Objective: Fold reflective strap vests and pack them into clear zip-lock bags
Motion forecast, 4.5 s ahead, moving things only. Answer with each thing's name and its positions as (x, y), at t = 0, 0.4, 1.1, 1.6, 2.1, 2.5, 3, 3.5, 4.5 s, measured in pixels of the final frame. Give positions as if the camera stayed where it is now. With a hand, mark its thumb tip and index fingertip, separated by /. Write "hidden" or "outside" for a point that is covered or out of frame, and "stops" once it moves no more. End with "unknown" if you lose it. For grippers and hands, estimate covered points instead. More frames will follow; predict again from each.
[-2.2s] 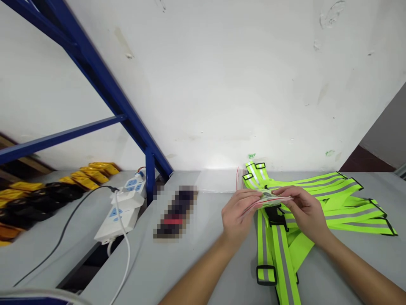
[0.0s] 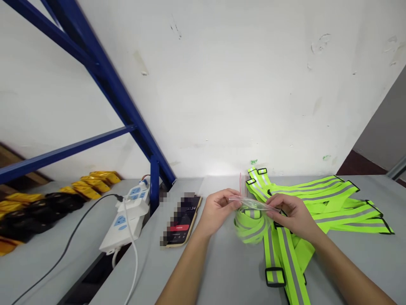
left hand: (242, 201)/(238, 202) (236, 200)/(231, 205) (238, 206)/(231, 208) (242, 211)/(234, 213) (257, 225)/(252, 208) (254, 221)/(251, 208) (255, 223)/(251, 210) (258, 226)/(254, 212) (259, 217)/(259, 214)
right hand: (268, 211)/(269, 211) (271, 208)/(275, 214) (266, 213)/(267, 213) (263, 218)/(264, 216) (264, 218)/(265, 215) (271, 216)/(273, 217) (268, 214)/(268, 217) (265, 216)/(266, 220) (261, 215)/(260, 216)

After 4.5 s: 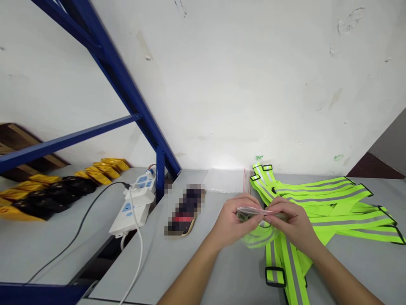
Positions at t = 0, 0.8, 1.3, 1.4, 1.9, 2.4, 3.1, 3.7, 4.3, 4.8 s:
left hand: (263, 218)/(263, 215) (264, 220)/(260, 215) (263, 219)/(260, 217) (263, 220)/(260, 217) (263, 222)/(259, 214) (263, 218)/(261, 216) (261, 215)/(259, 212) (247, 198)/(248, 202) (253, 201)/(254, 205) (264, 209)/(263, 212)

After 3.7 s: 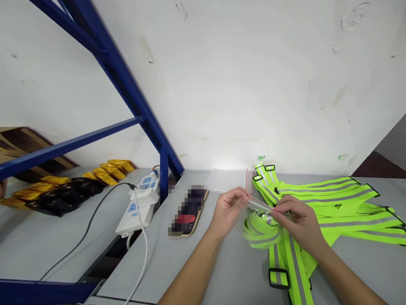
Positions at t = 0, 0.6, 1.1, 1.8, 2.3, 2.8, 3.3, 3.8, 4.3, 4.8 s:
clear zip-lock bag with folded vest: (261, 226) (263, 229) (265, 232) (266, 232) (273, 214) (276, 217) (282, 209) (306, 179) (303, 183) (303, 183)
neon green reflective strap vest: (311, 197) (311, 197) (311, 197) (311, 197) (311, 197) (311, 197) (311, 197) (311, 197) (311, 197) (314, 223)
left hand: (249, 199)/(251, 203) (256, 202)/(256, 205) (267, 210)/(266, 213) (269, 210)/(268, 202) (282, 225)/(274, 197) (294, 240)/(276, 201) (268, 192)/(268, 171) (316, 232)/(307, 210) (308, 258)/(304, 230) (288, 214)/(290, 203)
right hand: (272, 212)/(272, 216) (272, 212)/(272, 215) (273, 214)/(273, 219) (275, 213)/(274, 217) (282, 198)/(285, 205) (281, 197)/(289, 206) (300, 194)/(307, 202) (323, 172)/(323, 170) (289, 186)/(288, 174) (296, 183)/(297, 168)

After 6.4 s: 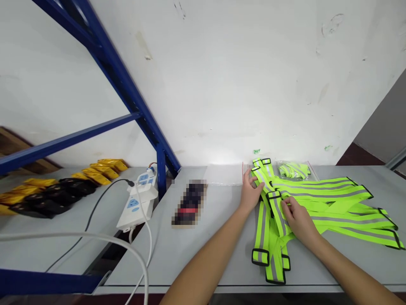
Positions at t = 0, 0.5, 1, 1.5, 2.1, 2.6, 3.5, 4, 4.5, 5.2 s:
neon green reflective strap vest: (301, 197) (308, 193) (304, 190) (300, 192) (294, 197) (290, 198) (311, 203) (317, 206) stops
left hand: (263, 182)/(252, 168) (275, 198)/(269, 192) (272, 212)/(266, 220) (270, 207)/(264, 214) (270, 212)/(276, 204) (269, 213)/(278, 202) (266, 205)/(270, 208) (276, 199)/(267, 191) (283, 201)/(274, 196) (275, 197)/(267, 198)
right hand: (281, 203)/(284, 209) (279, 203)/(283, 208) (279, 209)/(279, 209) (274, 201)/(275, 202) (257, 178)/(263, 179) (258, 169)/(263, 170) (279, 241)/(270, 235) (282, 238)/(271, 234) (284, 238)/(273, 233) (280, 222)/(269, 217)

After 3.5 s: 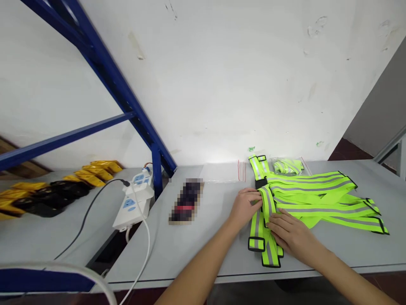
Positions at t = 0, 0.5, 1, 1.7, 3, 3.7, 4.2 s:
neon green reflective strap vest: (298, 191) (300, 192) (301, 191) (300, 191) (288, 196) (284, 194) (288, 193)
left hand: (261, 200)/(265, 202) (270, 193)/(262, 187) (276, 194)/(267, 191) (269, 191)/(261, 192) (258, 188)/(255, 184) (253, 186)/(250, 180) (255, 185)/(252, 178)
right hand: (273, 232)/(265, 228) (276, 230)/(265, 226) (277, 229)/(267, 225) (273, 214)/(262, 210) (343, 209)/(342, 207) (325, 197)/(327, 190) (348, 187)/(331, 176)

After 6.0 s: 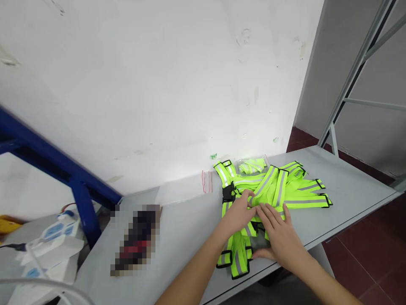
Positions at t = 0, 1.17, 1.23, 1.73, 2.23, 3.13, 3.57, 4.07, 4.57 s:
neon green reflective strap vest: (265, 200) (274, 195) (274, 195) (265, 198) (269, 207) (264, 206) (264, 205) (265, 198) (255, 219)
left hand: (259, 207)/(256, 197) (262, 189)/(280, 195) (263, 190)/(279, 195) (260, 192)/(261, 193) (259, 195)/(261, 196) (258, 197)/(255, 195) (262, 198)/(257, 193) (254, 190)/(277, 201) (257, 202)/(257, 202)
right hand: (253, 243)/(256, 209) (274, 214)/(282, 214) (273, 211)/(284, 212) (263, 208)/(265, 193) (270, 208)/(272, 186) (279, 170)/(266, 164) (273, 214)/(260, 199) (281, 204)/(264, 193) (265, 229)/(249, 218)

